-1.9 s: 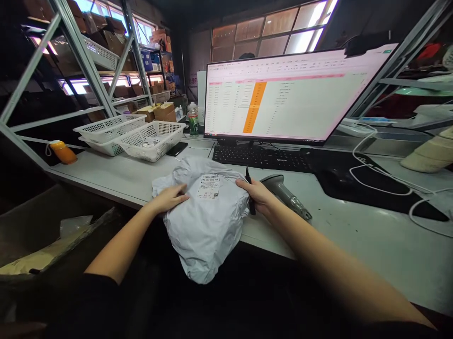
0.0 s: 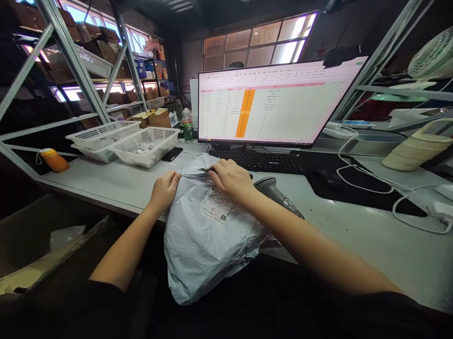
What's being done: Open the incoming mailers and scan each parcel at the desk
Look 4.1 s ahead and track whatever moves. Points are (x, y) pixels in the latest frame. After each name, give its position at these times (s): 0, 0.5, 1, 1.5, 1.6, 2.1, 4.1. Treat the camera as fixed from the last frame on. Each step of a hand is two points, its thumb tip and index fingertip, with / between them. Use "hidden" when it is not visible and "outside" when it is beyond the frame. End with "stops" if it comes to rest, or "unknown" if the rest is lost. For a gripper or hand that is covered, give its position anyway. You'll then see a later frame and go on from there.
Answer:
black utility knife: (211, 169) (260, 182) (307, 193) (323, 215) stops
grey plastic mailer: (209, 226) (211, 227) (200, 232) (207, 239) (210, 242) (205, 232) (249, 257)
left hand: (180, 173)/(179, 182) (178, 181)/(173, 189) (178, 179)/(173, 189) (187, 183)/(180, 193) (190, 192)/(181, 198) (166, 183)/(153, 189) (234, 264)/(239, 269)
right hand: (208, 173)/(210, 171) (230, 163)/(227, 168) (302, 191)/(298, 189) (189, 220)/(194, 206) (192, 215)/(199, 209) (225, 257)/(237, 264) (230, 215)/(230, 221)

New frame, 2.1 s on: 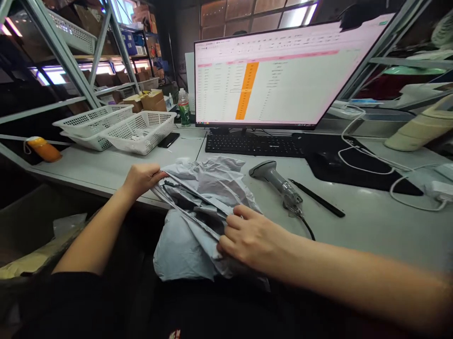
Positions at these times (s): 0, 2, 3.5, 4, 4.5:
grey plastic mailer: (202, 218) (245, 241) (178, 221) (179, 158) (179, 160)
light blue flat box: hidden hidden (181, 184) (177, 169) (174, 157)
left hand: (162, 171)/(148, 177) (231, 248)/(235, 252) unknown
right hand: (221, 242)/(233, 248) (227, 201)/(228, 207) (186, 203)/(185, 171) (176, 161)/(172, 147) (193, 156)/(187, 138)

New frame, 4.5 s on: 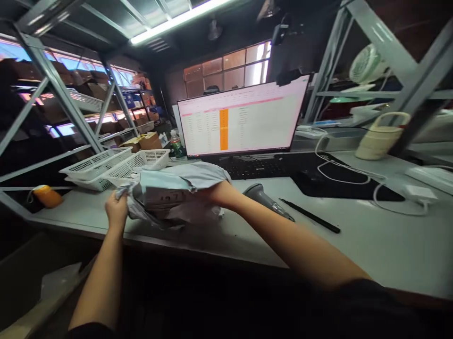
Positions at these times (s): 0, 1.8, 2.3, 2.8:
light blue flat box: (168, 190) (204, 212) stops
right hand: (183, 189)/(176, 175) (277, 175)/(268, 170) (257, 172)/(250, 169) (255, 201)/(261, 182)

